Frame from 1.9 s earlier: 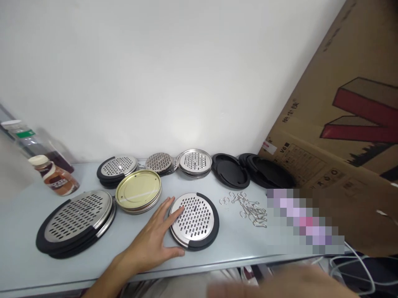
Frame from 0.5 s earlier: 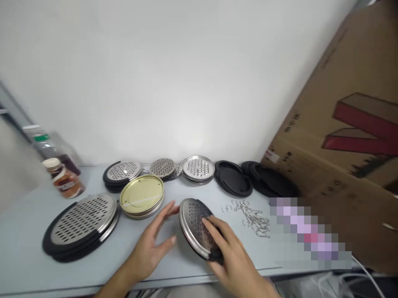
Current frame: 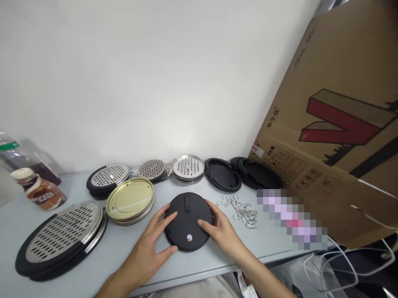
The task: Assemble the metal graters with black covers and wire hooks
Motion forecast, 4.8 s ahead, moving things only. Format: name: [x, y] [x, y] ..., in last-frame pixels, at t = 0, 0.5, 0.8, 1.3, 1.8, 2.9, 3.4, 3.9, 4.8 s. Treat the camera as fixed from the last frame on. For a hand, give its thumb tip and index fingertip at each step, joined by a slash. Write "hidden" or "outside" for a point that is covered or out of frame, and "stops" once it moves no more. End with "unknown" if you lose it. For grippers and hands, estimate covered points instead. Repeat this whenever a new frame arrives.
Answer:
round metal grater with black cover: [188, 221] [185, 225] [186, 230] stops
small wire hook: hidden hidden hidden [216, 202] [214, 204] [187, 204] [188, 208] stops
left hand: [170, 242]/[176, 213] [167, 247]/[175, 221] [172, 235]/[177, 214] [215, 204]/[214, 200] [215, 204]/[215, 201] [185, 207]/[186, 202] [187, 210]/[188, 207] [190, 213]/[193, 205] [187, 208]/[189, 207]
right hand: [199, 219]/[199, 200] [196, 223]/[198, 207] [227, 204]/[221, 203] [227, 206]/[223, 208] [227, 211]/[217, 208] [193, 203]/[189, 202] [190, 211]/[188, 211] stops

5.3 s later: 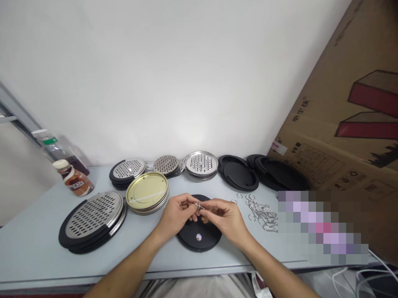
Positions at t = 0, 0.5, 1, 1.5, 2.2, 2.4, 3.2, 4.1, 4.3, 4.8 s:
small wire hook: [199, 206] [198, 205] [200, 205] [199, 206] [206, 202] [201, 194] [199, 199] stops
left hand: [201, 204]/[201, 205] [197, 206]/[200, 204] [199, 204]/[202, 202] [198, 200]/[200, 200] [201, 201]/[207, 200] [197, 195]/[203, 194] [195, 200]/[198, 199] [191, 201]/[197, 201] [191, 204]/[199, 200] [192, 205]/[200, 203]
right hand: [201, 212]/[199, 207] [201, 209]/[197, 207] [202, 210]/[199, 210] [203, 211]/[199, 213] [203, 207]/[203, 195] [204, 197]/[203, 196] [204, 200]/[199, 199] [204, 203]/[194, 202] stops

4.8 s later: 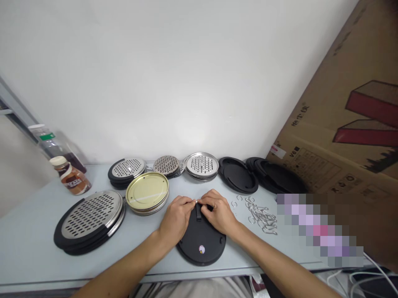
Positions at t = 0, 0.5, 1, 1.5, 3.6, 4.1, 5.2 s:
round metal grater with black cover: [201, 234] [201, 234] [201, 234] [203, 234] [91, 210] [86, 208] [86, 208]
gold metal base plate: [147, 190] [147, 190] [147, 190] [147, 190] [147, 190] [147, 190] [172, 193]
left hand: [193, 205]/[201, 204] [194, 205]/[203, 203] [192, 203]/[202, 198] [206, 291]/[211, 229] [62, 210]/[60, 203] [134, 202]/[132, 197] [182, 218]/[189, 219]
right hand: [204, 204]/[195, 205] [205, 204]/[198, 206] [209, 203]/[201, 201] [209, 200]/[203, 199] [206, 209]/[202, 208] [215, 222]/[207, 216] [215, 239]/[220, 201]

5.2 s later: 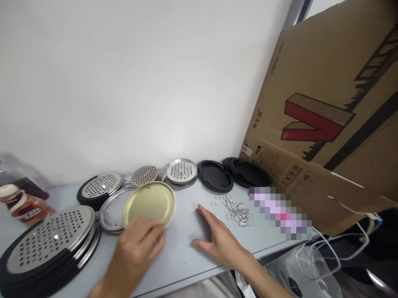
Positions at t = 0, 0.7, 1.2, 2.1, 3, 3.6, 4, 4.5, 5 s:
gold metal base plate: [149, 207] [182, 231] [183, 231] [182, 232] [183, 234] [184, 232] stops
small perforated metal disc: [145, 175] [145, 175] [145, 175] [149, 174] [173, 213] [184, 226] [185, 228] stops
left hand: [160, 231]/[167, 231] [190, 258]/[193, 259] [144, 221]/[151, 215] [156, 182]/[144, 164] [174, 236]/[179, 200] [185, 253]/[190, 215] [170, 213]/[177, 204] [170, 235]/[176, 220] [172, 241]/[176, 221]
right hand: [197, 244]/[199, 206] [196, 262]/[199, 209] [199, 259]/[198, 209] [199, 259]/[197, 210] [198, 258]/[197, 208] stops

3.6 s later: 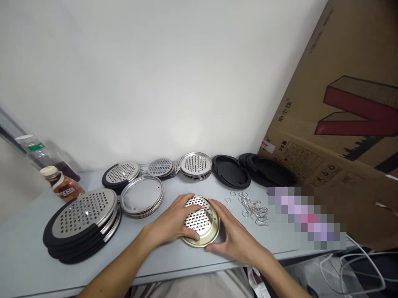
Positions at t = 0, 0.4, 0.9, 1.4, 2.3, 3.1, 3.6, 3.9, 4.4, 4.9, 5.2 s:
perforated silver grater lid: [195, 163] [195, 163] [195, 163] [195, 163] [195, 163] [195, 163] [196, 163] [195, 162] [198, 158] [203, 206] [196, 215]
left hand: [198, 242]/[204, 207] [185, 203]/[191, 195] [183, 224]/[189, 210] [185, 229]/[189, 211] [189, 199]/[199, 199] [186, 198]/[195, 201] [195, 176]/[189, 168] [195, 172]/[189, 172] [195, 167]/[191, 168] [174, 210]/[180, 217] [179, 211]/[174, 226]
right hand: [211, 247]/[212, 200] [210, 248]/[210, 200] [209, 246]/[210, 201] [209, 246]/[209, 200] [209, 247]/[207, 201] [209, 247]/[207, 201] [210, 248]/[209, 202] [210, 249]/[209, 201] [210, 245]/[213, 199] [234, 207]/[232, 194] [216, 206]/[214, 204]

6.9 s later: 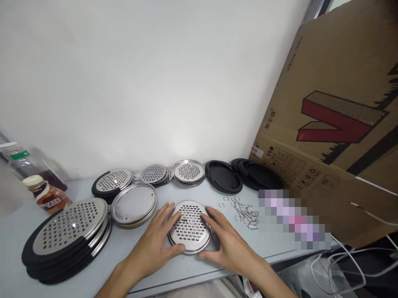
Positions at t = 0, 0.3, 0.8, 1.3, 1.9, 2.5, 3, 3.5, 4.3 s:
black plastic cover: [223, 177] [223, 177] [223, 177] [223, 177] [224, 175] [231, 198] [230, 211] [212, 219] [199, 219]
right hand: [203, 257]/[202, 214] [201, 256]/[201, 212] [201, 257]/[201, 212] [235, 190]/[238, 184] [232, 181]/[234, 194] [250, 200]/[244, 189] [245, 199]/[238, 191] [225, 211]/[221, 203] [208, 233]/[210, 208]

